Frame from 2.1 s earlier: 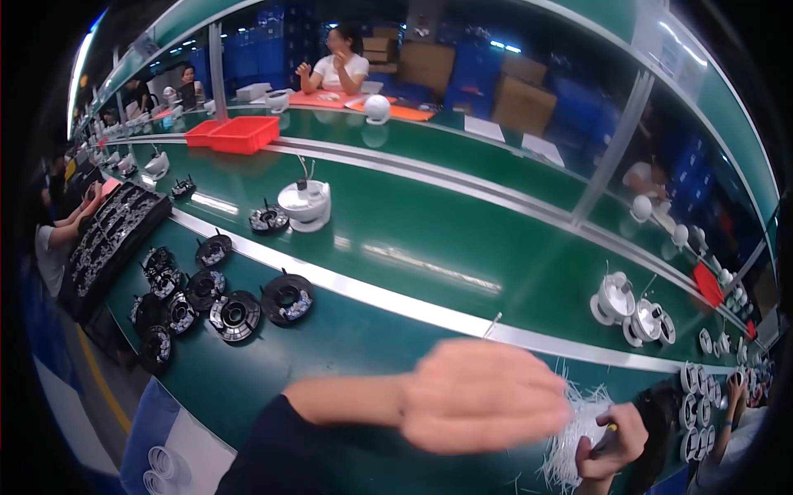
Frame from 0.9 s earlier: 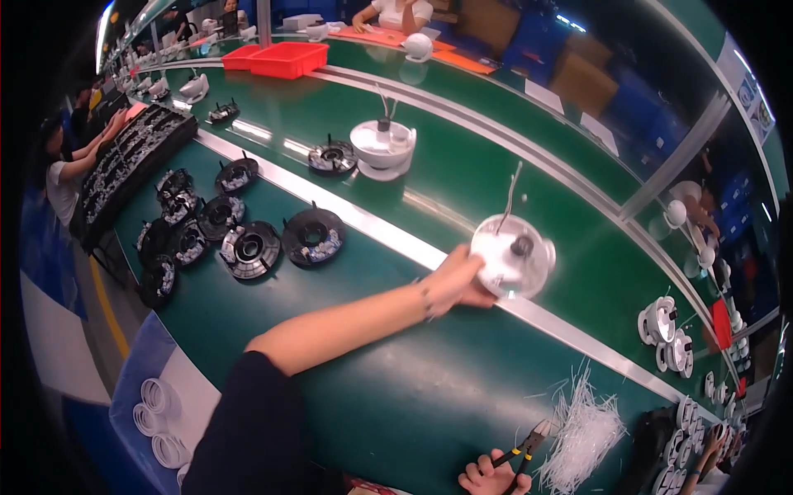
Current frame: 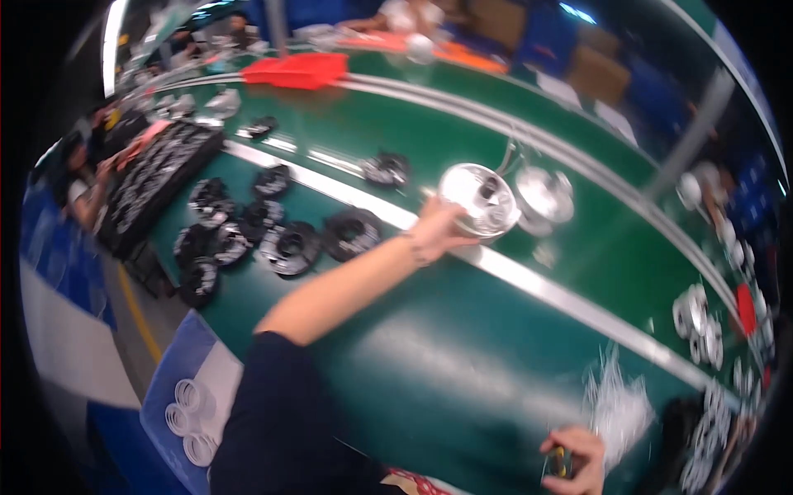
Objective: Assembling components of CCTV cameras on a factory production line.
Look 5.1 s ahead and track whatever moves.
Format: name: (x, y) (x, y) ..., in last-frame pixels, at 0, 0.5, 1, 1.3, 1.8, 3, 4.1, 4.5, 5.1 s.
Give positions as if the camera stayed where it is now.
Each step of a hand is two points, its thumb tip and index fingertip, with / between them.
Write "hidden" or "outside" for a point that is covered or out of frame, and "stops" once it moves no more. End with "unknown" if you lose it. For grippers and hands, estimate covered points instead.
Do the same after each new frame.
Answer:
yellow and black cutting pliers: (560, 462) (537, 381) (510, 370) (530, 377) (446, 471) hidden (453, 412) (415, 320) (391, 322)
white camera housing with wires: (478, 200) (454, 385) (440, 386) (623, 275) stops
black ring with circuit board: (385, 171) (385, 171) (385, 171) (385, 171) (385, 171) (452, 212) (248, 274) (214, 261) (214, 261)
left hand: (453, 211)/(447, 197) (433, 388)/(435, 336) (450, 353)/(452, 346) (438, 327)/(439, 326) (522, 313)/(553, 265) (477, 224)/(472, 195) (261, 292)/(244, 264) (206, 404)/(198, 394) (236, 437)/(223, 436)
right hand: (544, 475)/(548, 432) (556, 410)/(568, 372) (529, 400)/(539, 362) (554, 410)/(566, 382) (471, 481)/(467, 452) (467, 468)/(464, 445) (471, 422)/(467, 393) (432, 338)/(425, 303) (349, 423)/(322, 382)

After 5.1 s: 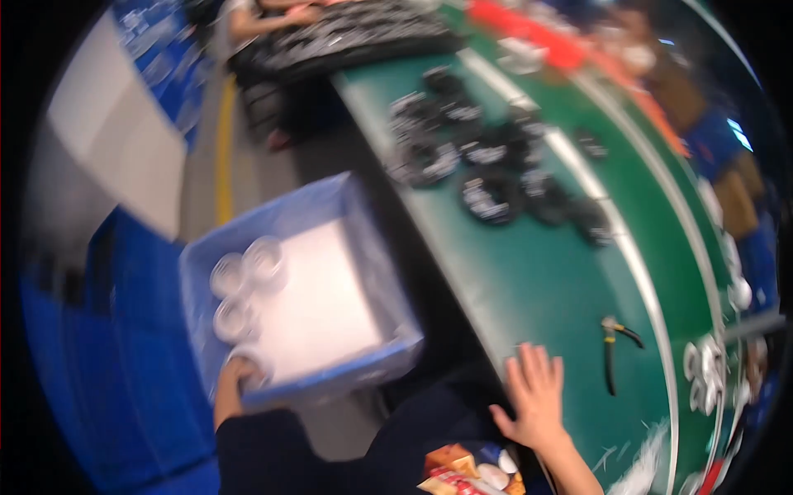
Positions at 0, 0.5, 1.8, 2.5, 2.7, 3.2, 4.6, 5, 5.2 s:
black ring with circuit board: (590, 144) (590, 144) (590, 144) (590, 144) (590, 144) (631, 209) (589, 220) stops
stack of white plastic rings: (250, 366) hidden (684, 436) (660, 471) (663, 463) (668, 479) stops
stack of white plastic rings: (235, 319) (235, 319) (235, 319) (235, 319) (235, 319) (235, 319) (235, 319) (235, 318) (241, 336)
left hand: (282, 332)/(265, 322) (375, 228)/(370, 214) (697, 405)/(679, 412) (683, 427)/(668, 442) (683, 441)/(669, 444) (626, 230)/(631, 209) (282, 321)/(259, 297) (245, 338)/(241, 306) (280, 355)/(283, 325)
right hand: (500, 410)/(515, 362) (500, 356)/(542, 322) (628, 484)/(652, 463) (665, 488)/(669, 471) (654, 494)/(659, 487) outside (516, 422)/(520, 366) (517, 421)/(515, 366) (513, 418)/(513, 364)

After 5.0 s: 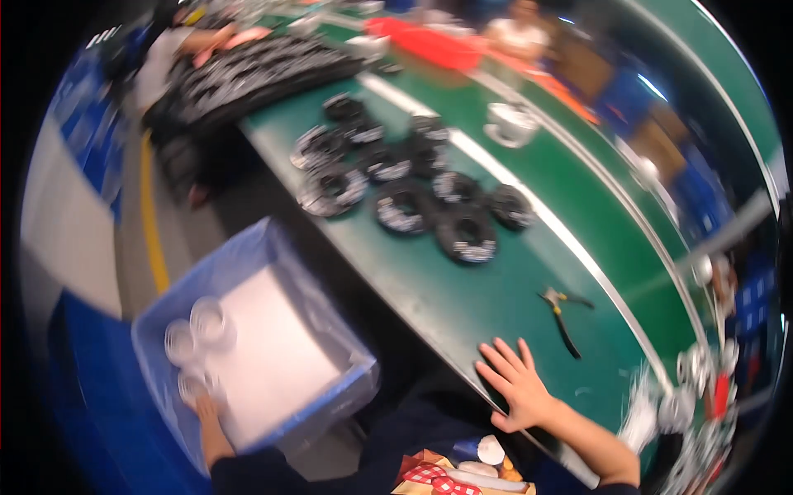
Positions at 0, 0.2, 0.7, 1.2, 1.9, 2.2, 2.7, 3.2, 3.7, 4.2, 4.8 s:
stack of white plastic rings: (197, 387) (204, 398) (216, 343) (637, 455) (656, 433) (667, 448) stops
stack of white plastic rings: (211, 322) (211, 322) hidden hidden hidden hidden hidden (211, 322) hidden hidden (629, 482)
left hand: (213, 405)/(200, 374) (251, 413)/(245, 383) (234, 360)/(206, 334) (649, 440)/(646, 431) (654, 418)/(650, 416) (670, 380)/(666, 379) (329, 229)/(325, 204) (228, 347)/(206, 323) (345, 231)/(354, 215) (472, 291)/(487, 288) (641, 466)/(634, 463)
right hand: (499, 412)/(478, 363) (494, 411)/(475, 361) (473, 422)/(487, 364) (641, 458)/(640, 424) (654, 453)/(643, 459) (649, 472)/(654, 485) (490, 396)/(523, 329) (466, 370)/(489, 299) (429, 367)/(462, 302) (477, 397)/(487, 318) outside/(630, 487)

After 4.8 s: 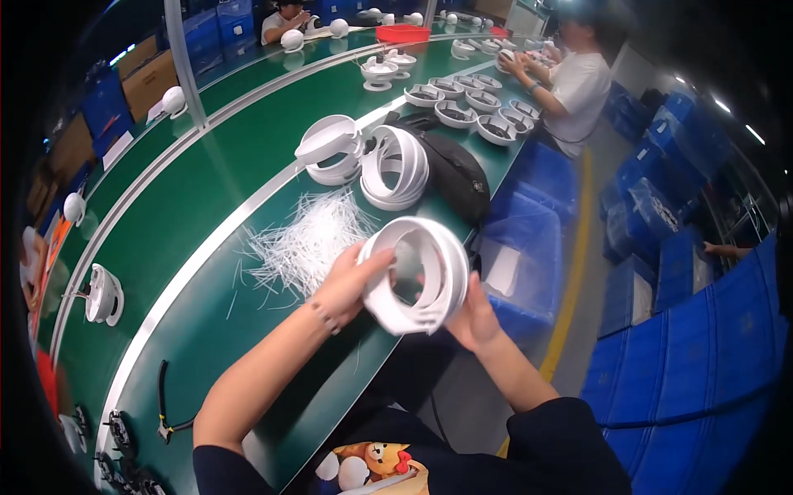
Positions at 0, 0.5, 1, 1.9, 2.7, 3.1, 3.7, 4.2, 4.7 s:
white camera housing with wires: (103, 296) (103, 296) (103, 296) (103, 296) (103, 296) (103, 296) (103, 296) (103, 296) (155, 211)
stack of white plastic rings: (415, 275) (421, 206) stops
stack of white plastic rings: hidden hidden hidden outside outside (216, 283) (295, 174) (256, 190) (256, 190)
left hand: (391, 251)/(391, 250) (401, 227)/(388, 219) outside outside outside (167, 316)/(185, 283) (283, 194)/(287, 195) (170, 209)/(149, 209) (187, 203)/(196, 205)
right hand: (475, 270)/(436, 253) (504, 225)/(487, 216) (301, 460)/(249, 425) (305, 402)/(264, 407) (291, 441)/(263, 433) (272, 317)/(240, 242) (304, 188)/(330, 155) (262, 326)/(246, 291) (242, 448)/(198, 406)

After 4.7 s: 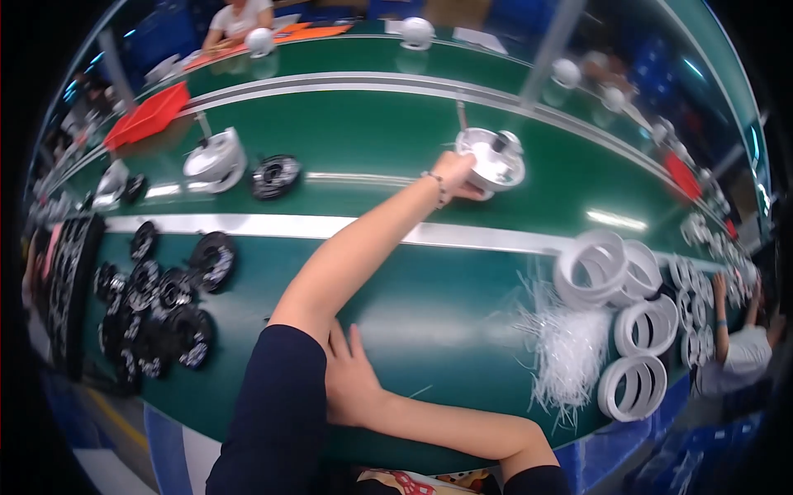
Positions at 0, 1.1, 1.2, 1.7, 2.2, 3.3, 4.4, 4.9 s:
yellow and black cutting pliers: hidden (515, 348) (502, 329) (446, 308) (565, 478) (437, 442) (410, 458) (411, 465)
white camera housing with wires: (489, 161) (421, 327) (432, 342) (426, 349) (461, 394) (565, 349) (512, 172) (510, 186)
black ring with circuit board: (275, 176) (275, 176) (275, 176) (275, 176) (275, 176) (275, 176) (275, 176) (407, 227)
left hand: (475, 159)/(475, 166) (393, 315)/(404, 304) (397, 317)/(395, 294) (386, 306)/(379, 302) (493, 290)/(525, 260) (559, 367)/(581, 310) (485, 162)/(459, 168) (384, 244)/(388, 233)
right hand: (316, 406)/(312, 339) (557, 358)/(544, 302) (554, 334)/(539, 288) (499, 296)/(488, 284) (552, 459)/(556, 425) (448, 440)/(425, 410) (437, 455)/(413, 432) (444, 457)/(419, 433)

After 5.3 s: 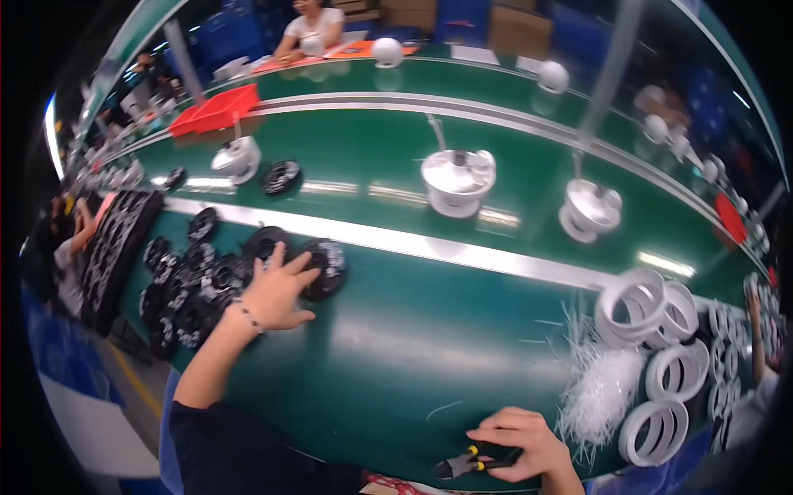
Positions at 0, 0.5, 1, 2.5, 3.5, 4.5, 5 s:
yellow and black cutting pliers: (475, 460) (524, 435) (526, 337) (618, 397) (581, 391) (521, 398) (522, 338)
white camera housing with wires: (457, 181) (479, 193) (486, 371) (478, 358) (505, 187) stops
white camera housing with wires: (235, 158) (235, 158) (235, 158) (235, 158) (235, 158) (300, 168) (435, 328)
black ring with circuit board: (283, 177) (283, 177) (283, 177) (283, 177) (366, 192) (274, 330) (274, 330)
left hand: (308, 319)/(316, 271) (461, 195)/(463, 187) (445, 331)/(442, 293) (469, 307)/(473, 316) (351, 179)/(348, 164) (314, 168)/(313, 163) (404, 323)/(417, 292)
right hand: (490, 461)/(474, 436) (514, 450)/(512, 414) (565, 357)/(556, 313) (598, 410)/(616, 366) (567, 403)/(579, 367) (520, 409)/(520, 372) (550, 368)/(552, 315)

